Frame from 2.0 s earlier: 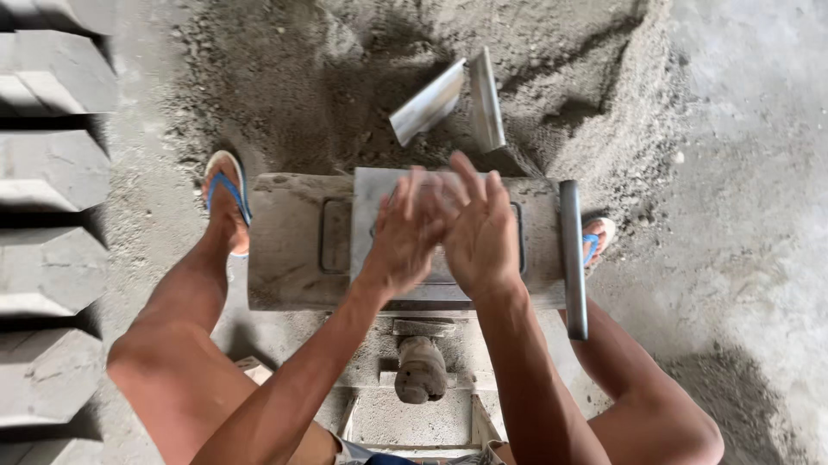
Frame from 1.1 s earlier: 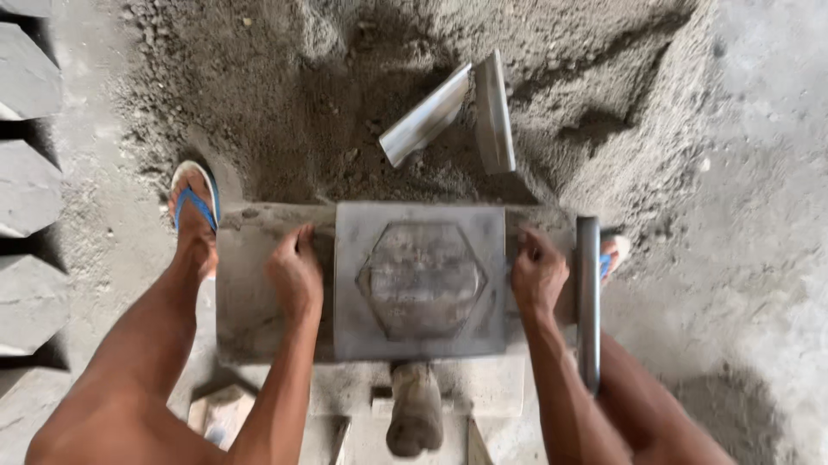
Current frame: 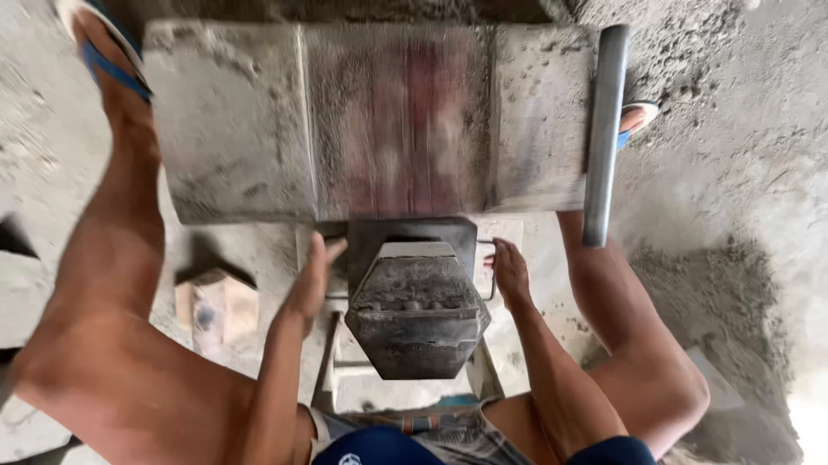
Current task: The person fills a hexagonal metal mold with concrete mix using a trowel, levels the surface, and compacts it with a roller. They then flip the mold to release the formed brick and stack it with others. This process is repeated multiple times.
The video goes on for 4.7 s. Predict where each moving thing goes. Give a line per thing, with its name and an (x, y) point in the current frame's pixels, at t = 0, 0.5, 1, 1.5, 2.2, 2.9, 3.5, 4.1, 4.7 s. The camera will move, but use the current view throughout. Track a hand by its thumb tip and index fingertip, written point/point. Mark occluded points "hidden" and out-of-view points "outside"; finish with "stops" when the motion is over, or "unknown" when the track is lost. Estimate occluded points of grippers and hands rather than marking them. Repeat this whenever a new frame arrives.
dark hexagonal press lid with handle: (415, 314) (415, 314) (406, 321) (207, 137) (205, 148) (205, 148) (205, 148) (205, 148) hidden
left hand: (312, 231)/(348, 238) (419, 378)/(405, 309) (411, 376)/(404, 316) (235, 154)/(192, 137) (357, 58)/(358, 41) (278, 154)/(282, 117) (290, 266)/(357, 251) unknown
right hand: (500, 242)/(495, 238) (423, 366)/(431, 319) (412, 366)/(417, 330) (219, 141)/(198, 129) (460, 64)/(458, 37) (427, 114)/(426, 113) (495, 264)/(457, 248) unknown

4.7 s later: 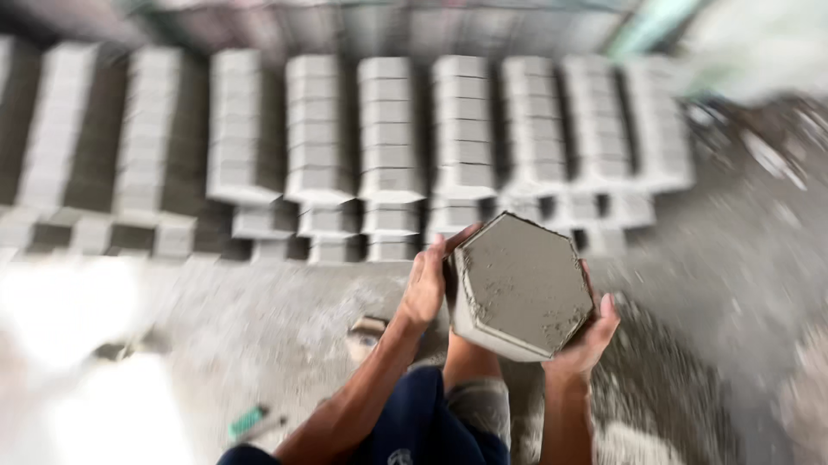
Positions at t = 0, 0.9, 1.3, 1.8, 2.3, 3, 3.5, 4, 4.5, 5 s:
hexagonal concrete brick: (520, 287) (179, 187) (236, 182) (256, 184) (252, 179) (243, 177) (243, 177) hidden hidden hidden
black hexagonal base plate: hidden hidden hidden (273, 221) (270, 218) (273, 230) (253, 233) (289, 304) outside outside
left hand: (442, 239)/(484, 230) (133, 191)/(165, 184) (201, 169)/(222, 186) (229, 176)/(242, 195) (227, 172)/(240, 191) (221, 203)/(230, 208) (201, 207)/(219, 208) (249, 250)/(264, 258) outside outside
right hand: (616, 303)/(584, 264) (222, 173)/(238, 167) (283, 187)/(277, 189) (289, 175)/(299, 190) (283, 174)/(290, 183) (299, 212)/(304, 210) (272, 224)/(274, 218) (305, 311)/(323, 303) outside outside

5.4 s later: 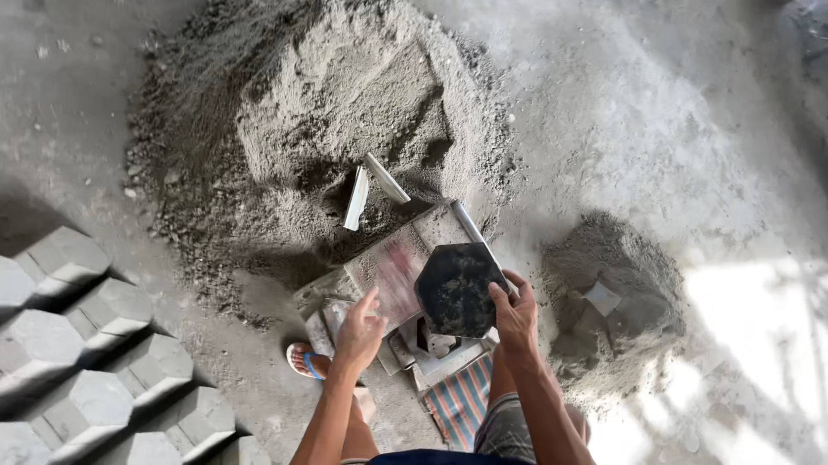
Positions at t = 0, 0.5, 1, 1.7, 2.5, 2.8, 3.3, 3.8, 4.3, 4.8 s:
square metal mold with hexagonal cavity: (440, 346) (440, 346) (440, 346) (440, 346) (451, 352) (417, 302) (401, 273) stops
dark hexagonal press lid with handle: (334, 323) (334, 323) (334, 323) (334, 323) (334, 323) (334, 323) (330, 333) (315, 326) (312, 333) (312, 333)
black hexagonal base plate: (462, 289) (416, 292) (401, 283) stops
wide metal scraper blade: (357, 198) (357, 198) (357, 198) (357, 198) (357, 198) (357, 198) (357, 198) (357, 198) (353, 204) (256, 89)
flat metal scraper blade: (386, 178) (386, 178) (386, 178) (386, 178) (386, 178) (386, 178) (386, 178) (386, 178) (381, 181) (363, 53)
left hand: (385, 317)/(377, 287) (403, 289)/(386, 295) (399, 295)/(375, 296) (408, 348)/(404, 341) (399, 372)/(404, 376) (363, 331)/(355, 328) (338, 323)/(332, 316) (332, 317)/(316, 330) (347, 237)/(340, 235) (274, 125)/(270, 125)
right hand: (494, 285)/(501, 272) (431, 267)/(430, 262) (427, 271)/(427, 264) (448, 326)/(442, 320) (484, 308)/(488, 319) (458, 270)/(454, 275) (438, 243)/(443, 246) (360, 320)/(354, 318) (396, 211)/(394, 202) (376, 85)/(375, 82)

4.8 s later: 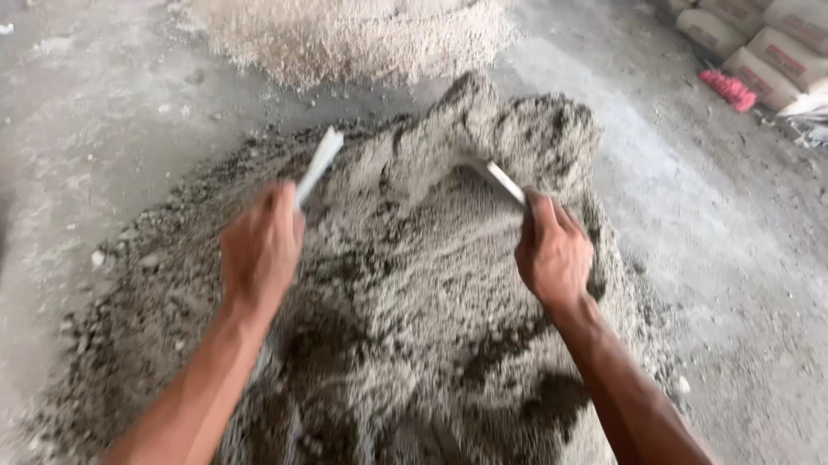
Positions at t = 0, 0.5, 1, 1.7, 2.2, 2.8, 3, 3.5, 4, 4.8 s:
wide metal scraper blade: (317, 168) (353, 303) (309, 419) (301, 439) outside outside outside outside outside outside
flat metal scraper blade: (499, 182) (397, 295) (458, 388) (464, 391) outside outside outside outside outside outside
left hand: (295, 207)/(289, 206) (327, 333)/(331, 329) (300, 462)/outside outside outside outside outside outside outside outside
right hand: (527, 205)/(521, 205) (414, 311)/(408, 310) (458, 410)/(456, 430) outside/(468, 440) outside outside outside outside outside outside

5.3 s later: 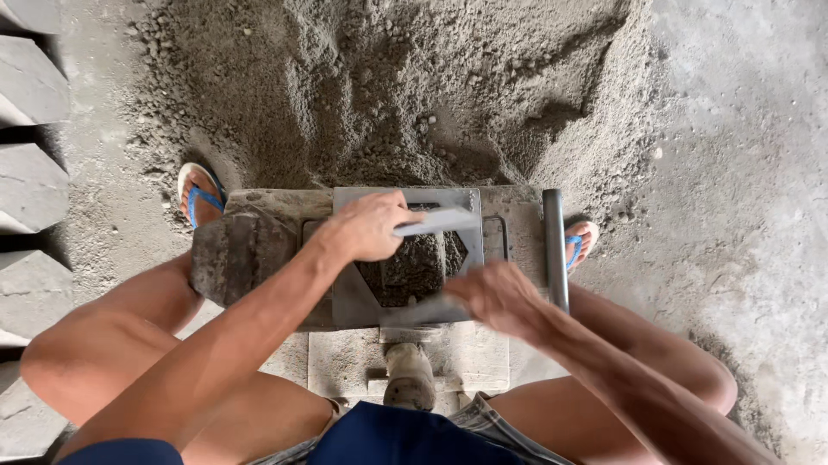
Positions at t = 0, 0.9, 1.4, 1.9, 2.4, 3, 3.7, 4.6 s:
wide metal scraper blade: (433, 222) (428, 104) (410, 116) stops
flat metal scraper blade: (423, 311) (462, 96) (471, 117) stops
wooden hexagonal tamper: hidden hidden (248, 385) (235, 396) (227, 402) (118, 299) (421, 246) (410, 256)
steel pipe roller: (556, 262) (556, 262) (556, 262) (556, 262) (556, 262) (556, 262) (559, 262) (444, 318)
left hand: (395, 231)/(416, 220) (411, 122)/(410, 113) (307, 224)/(305, 228) (202, 220)/(209, 233) (234, 395)/(199, 384) (109, 267)/(100, 228) (487, 254)/(454, 216) (383, 246)/(379, 228)
right hand: (451, 297)/(447, 302) (454, 138)/(481, 114) (501, 251)/(504, 262) (327, 203)/(343, 219) (109, 401)/(125, 394) (259, 252)/(259, 206) (549, 250)/(562, 243) (418, 268)/(427, 284)

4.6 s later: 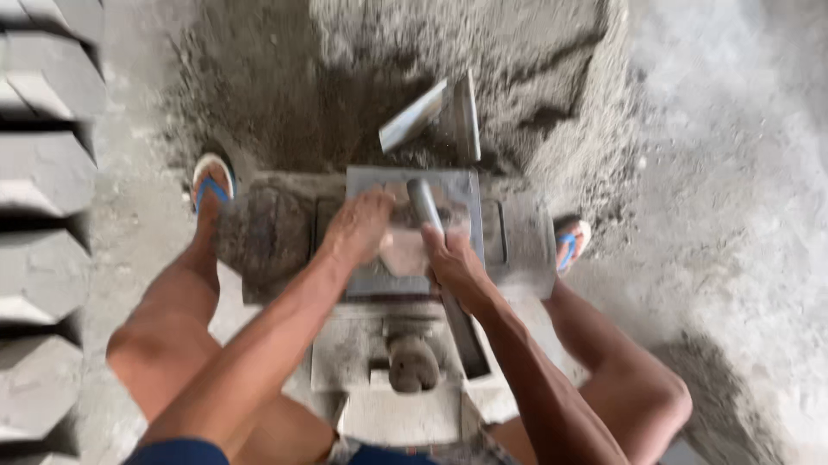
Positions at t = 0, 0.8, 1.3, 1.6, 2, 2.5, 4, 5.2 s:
wooden hexagonal tamper: (414, 232) (418, 227) (429, 228) (431, 229) (431, 227) (349, 206) (261, 332) hidden
steel pipe roller: (446, 274) (461, 258) (465, 322) (511, 276) (497, 265) (493, 263) (493, 263) hidden
small flat metal trowel: hidden hidden hidden (723, 432) hidden hidden hidden (571, 436)
left hand: (390, 221)/(387, 205) (396, 235)/(391, 210) (394, 237)/(394, 210) (444, 242)/(443, 200) (447, 239)/(441, 198) (366, 222)/(360, 179) (386, 212)/(356, 180) outside/(783, 451)
right hand: (422, 227)/(430, 250) (449, 242)/(451, 251) (456, 271)/(448, 295) (530, 257)/(527, 251) (520, 247)/(530, 246) (387, 187)/(383, 165) (416, 208)/(408, 178) (560, 416)/(550, 423)

